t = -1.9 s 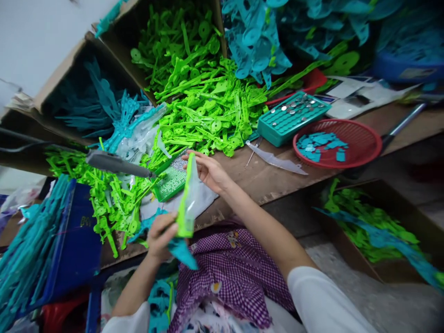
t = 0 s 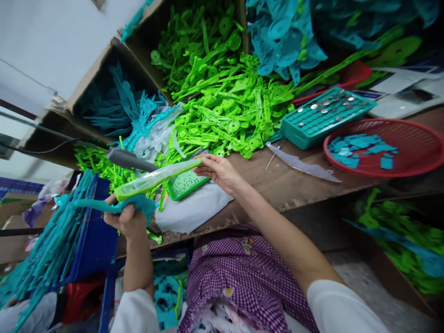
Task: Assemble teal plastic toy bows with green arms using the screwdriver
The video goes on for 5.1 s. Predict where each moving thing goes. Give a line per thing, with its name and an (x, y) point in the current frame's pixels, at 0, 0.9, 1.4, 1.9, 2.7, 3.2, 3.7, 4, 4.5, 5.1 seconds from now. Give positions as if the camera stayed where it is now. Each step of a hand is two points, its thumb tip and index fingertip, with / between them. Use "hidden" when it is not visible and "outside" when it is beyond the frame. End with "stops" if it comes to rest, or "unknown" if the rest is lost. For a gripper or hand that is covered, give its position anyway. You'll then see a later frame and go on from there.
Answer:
teal plastic bow body: (130, 204) hidden hidden (163, 225) (184, 220) (180, 220) (176, 219) (174, 219) (170, 219) (175, 215)
green plastic bow arm half: (157, 182) (163, 186) (170, 191) (187, 193) (233, 194) (229, 188) (225, 182) (223, 179) (229, 203) (229, 194)
translucent plastic blade insert: (156, 176) (160, 180) (166, 189) (190, 193) (235, 198) (229, 192) (224, 187) (221, 184) (223, 188) (226, 193)
gray electric screwdriver: (130, 161) (130, 161) (130, 161) (130, 161) (130, 161) (130, 161) (97, 178) (112, 177) (155, 152) (209, 127)
right hand: (200, 158)/(197, 159) (202, 160)/(200, 159) (203, 160)/(201, 160) (211, 159)/(206, 160) (224, 163)/(220, 160) (107, 204)/(113, 175) (116, 183)/(113, 161) (123, 185)/(118, 165) (151, 168)/(143, 148) (188, 144)/(198, 146)

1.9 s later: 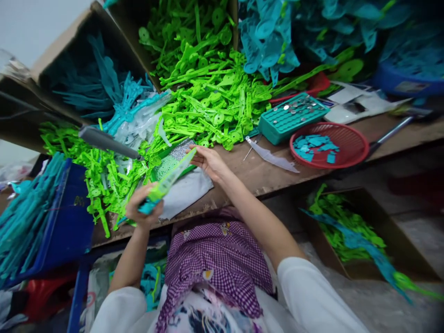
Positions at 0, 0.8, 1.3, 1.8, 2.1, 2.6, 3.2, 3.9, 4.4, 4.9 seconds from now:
teal plastic bow body: (144, 209) (166, 206) (162, 206) (158, 205) (156, 205) (152, 205) (157, 202) (161, 199) stops
green plastic bow arm half: (171, 178) (213, 183) (210, 177) (207, 172) (205, 169) (210, 191) (210, 182) stops
translucent plastic blade insert: (173, 174) (215, 184) (210, 179) (206, 175) (203, 173) (205, 176) (207, 181) (211, 179) stops
gray electric screwdriver: (110, 142) (110, 142) (110, 142) (67, 160) (79, 162) (127, 140) (188, 120) (205, 120) stops
left hand: (161, 198)/(150, 192) (211, 216)/(216, 205) unknown
right hand: (195, 149)/(191, 148) (207, 152)/(204, 151) (82, 189)/(90, 160) (93, 168)/(90, 143) (102, 170)/(97, 148) (135, 153)/(127, 131) (174, 132)/(183, 135) (187, 127)/(193, 136) (187, 128)/(194, 139) (186, 126)/(191, 132)

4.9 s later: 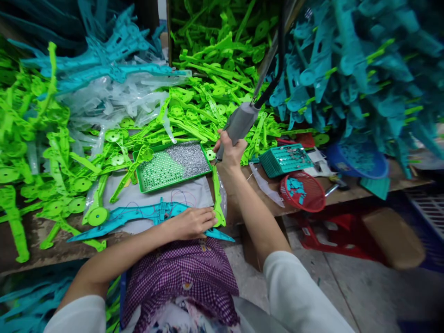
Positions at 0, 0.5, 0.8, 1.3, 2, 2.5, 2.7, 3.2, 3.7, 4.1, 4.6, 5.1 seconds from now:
teal plastic bow body: (158, 212) (156, 213) (151, 218) (151, 218) (157, 212) (158, 211) (162, 208) (159, 210) stops
green plastic bow arm half: (218, 197) (217, 198) (216, 207) (213, 197) (217, 197) (218, 195) (219, 195) (218, 196) (218, 196) (217, 196) (218, 197) (217, 192)
translucent plastic blade insert: (223, 197) (223, 202) (221, 209) (214, 202) (221, 200) (225, 198) (227, 195) (227, 197) (225, 200) (224, 199) (224, 201) (224, 195)
gray electric screwdriver: (237, 128) (268, 167) (266, 167) (278, 177) (263, 174) (289, 178) (276, 172) (268, 172) (263, 175) (299, 184) (282, 213) (290, 207)
left hand: (207, 237)/(217, 223) (212, 244)/(217, 223) (206, 204)/(204, 192) (187, 190)/(192, 179) (212, 228)/(217, 216) (212, 227)/(216, 216) (213, 226)/(217, 216) (213, 227)/(218, 216) (213, 227)/(217, 216) (212, 228)/(216, 214) (213, 227)/(217, 218) (212, 220)/(215, 212)
right hand: (223, 129)/(217, 137) (243, 173)/(228, 167) (235, 177)/(220, 167) (253, 181)/(240, 169) (241, 178)/(234, 174) (252, 185)/(239, 172) (250, 180)/(237, 168) (240, 177)/(234, 179) (237, 177)/(231, 180) (259, 191)/(243, 174) (250, 219)/(241, 195) (257, 210)/(242, 191)

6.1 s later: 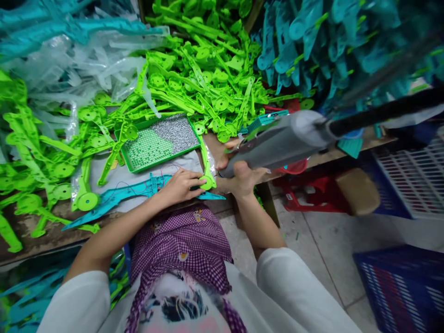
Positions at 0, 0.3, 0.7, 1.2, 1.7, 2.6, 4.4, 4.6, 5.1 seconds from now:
green plastic bow arm half: (205, 164) (207, 177) (208, 170) (208, 161) (207, 164) (202, 161) (200, 154) (200, 154) (202, 159)
translucent plastic blade insert: (212, 164) hidden hidden hidden hidden hidden hidden hidden (202, 150)
gray electric screwdriver: (276, 146) (203, 103) outside stops
left hand: (204, 191)/(206, 184) (207, 192)/(208, 184) (213, 187)/(219, 186) (215, 188)/(222, 182) (197, 161)/(199, 154) (190, 127)/(192, 124) unknown
right hand: (232, 163)/(221, 152) (191, 139)/(196, 124) (206, 152)/(208, 134) (221, 188)/(219, 181) (204, 153)/(207, 146) (192, 133)/(193, 130) (202, 165)/(205, 152) (202, 163)/(206, 155) (203, 161)/(202, 158)

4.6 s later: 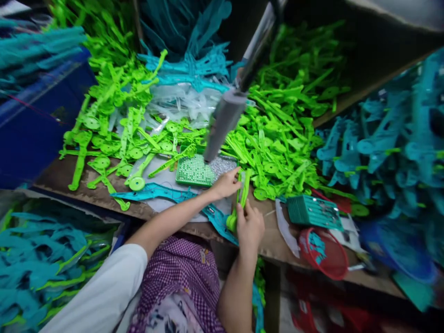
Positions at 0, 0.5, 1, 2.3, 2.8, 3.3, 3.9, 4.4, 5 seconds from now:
green plastic bow arm half: (239, 197) (239, 202) (251, 196) (257, 182) (255, 170) (242, 173) (246, 180) (246, 182) (249, 186)
green plastic bow arm half: (246, 191) (246, 195) (261, 192) (264, 183) (261, 174) (293, 175) hidden hidden (267, 203)
translucent plastic blade insert: hidden (246, 195) (261, 187) (259, 180) (269, 165) (264, 166) (275, 173) (279, 180) (283, 192)
left hand: (239, 184)/(243, 169) (239, 184)/(243, 169) (252, 194)/(253, 171) (245, 213)/(252, 187) (247, 203)/(252, 178) (254, 184)/(253, 181) (256, 194)/(258, 188) (256, 190)/(251, 176) (253, 192)/(256, 184)
right hand: (240, 205)/(243, 200) (241, 205)/(238, 201) (254, 200)/(251, 194) (250, 206)/(250, 194) (252, 194)/(251, 185) (272, 193)/(277, 188) (258, 186)/(257, 182) (259, 187)/(256, 187) (275, 200)/(278, 197)

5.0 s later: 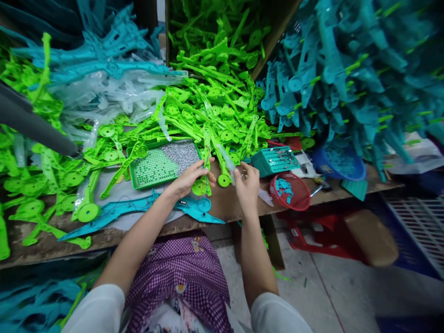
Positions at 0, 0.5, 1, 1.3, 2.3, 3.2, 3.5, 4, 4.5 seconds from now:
green plastic bow arm half: (206, 165) (212, 170) (215, 172) (215, 172) (215, 174) (215, 172) (215, 171) (217, 175) (215, 172)
translucent plastic blade insert: (228, 161) (260, 184) stops
left hand: (210, 170)/(214, 159) (215, 178)/(223, 165) (215, 179)/(225, 169) (216, 180)/(226, 171) (214, 183)/(226, 176) (215, 176)/(211, 186) (214, 176)/(210, 186) (215, 180)/(209, 190) (211, 177)/(209, 187)
right hand: (234, 168)/(237, 163) (217, 159)/(218, 158) (220, 157)/(219, 156) (221, 158)/(222, 156) (226, 161)/(225, 159) (223, 166)/(227, 154) (218, 168)/(216, 155) (220, 169)/(223, 165) (216, 174)/(218, 157)

